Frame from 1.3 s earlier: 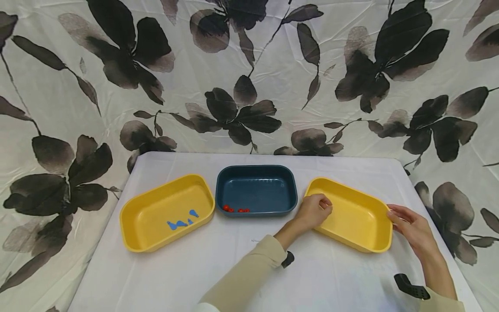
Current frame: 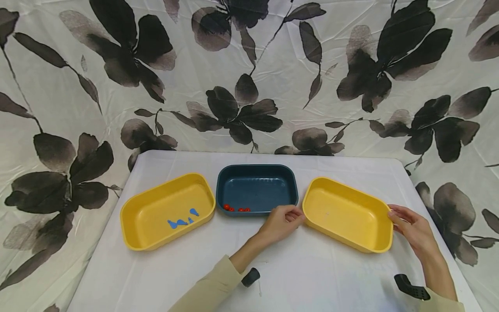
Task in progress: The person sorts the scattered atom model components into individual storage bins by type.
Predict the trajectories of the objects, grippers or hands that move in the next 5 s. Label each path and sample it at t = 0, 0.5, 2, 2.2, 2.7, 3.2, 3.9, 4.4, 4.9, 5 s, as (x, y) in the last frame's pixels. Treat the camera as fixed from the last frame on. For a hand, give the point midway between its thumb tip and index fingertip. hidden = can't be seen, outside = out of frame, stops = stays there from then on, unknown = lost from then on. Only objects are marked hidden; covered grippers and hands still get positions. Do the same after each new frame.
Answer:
thin translucent white bond stick: hidden hidden (264, 241) (265, 238) (273, 234) (282, 231) (296, 219) (305, 213) (312, 208) (313, 208)
left hand: (297, 216) (282, 222) (261, 239) (262, 237) (272, 232) (280, 225) (293, 211) (303, 203) (309, 199) (310, 199)

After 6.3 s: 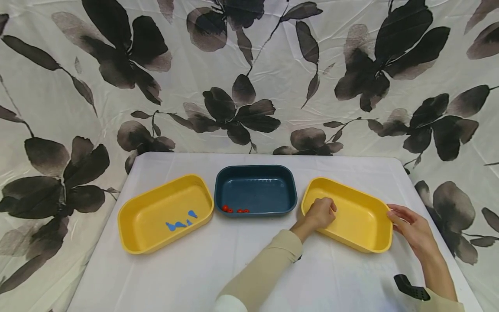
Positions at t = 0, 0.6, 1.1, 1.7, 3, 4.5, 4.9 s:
left hand: (325, 213) (324, 216) (327, 213) (321, 210) (294, 219) (256, 256) (255, 258)

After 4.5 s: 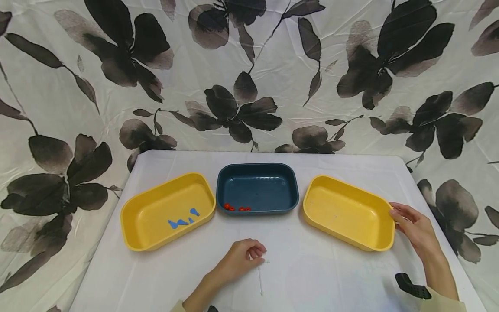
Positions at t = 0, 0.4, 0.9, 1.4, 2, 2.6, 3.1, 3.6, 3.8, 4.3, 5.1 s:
thin translucent white bond stick: (260, 262) (261, 258) (263, 251) (271, 243) (283, 233) (298, 221) (308, 213) (317, 208) (319, 209) (328, 210) hidden
left hand: (258, 254) (256, 256) (258, 248) (268, 239) (282, 225) (295, 212) (304, 205) (313, 200) (315, 200) (323, 202) (322, 209)

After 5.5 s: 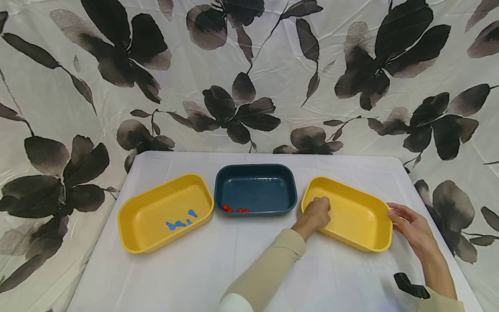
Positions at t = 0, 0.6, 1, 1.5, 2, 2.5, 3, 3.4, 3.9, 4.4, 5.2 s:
left hand: (320, 212) (325, 210) (327, 210) (319, 212) (302, 216) (285, 221) (271, 230) (258, 239) (253, 255) (254, 268) (250, 264)

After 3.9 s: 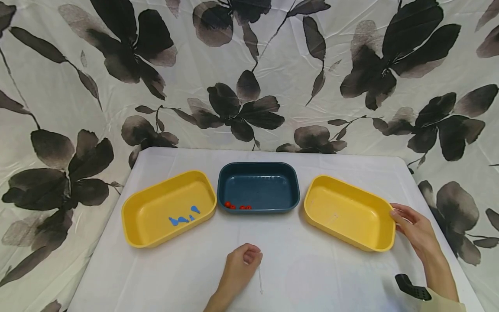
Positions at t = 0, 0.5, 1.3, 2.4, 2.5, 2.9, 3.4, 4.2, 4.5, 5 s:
thin translucent white bond stick: (260, 278) (260, 278) (260, 272) (273, 246) (275, 243) (282, 234) (291, 221) (308, 211) (317, 205) (325, 206)
left hand: (255, 253) (255, 265) (252, 262) (269, 235) (271, 233) (278, 224) (286, 210) (305, 198) (312, 197) (319, 198)

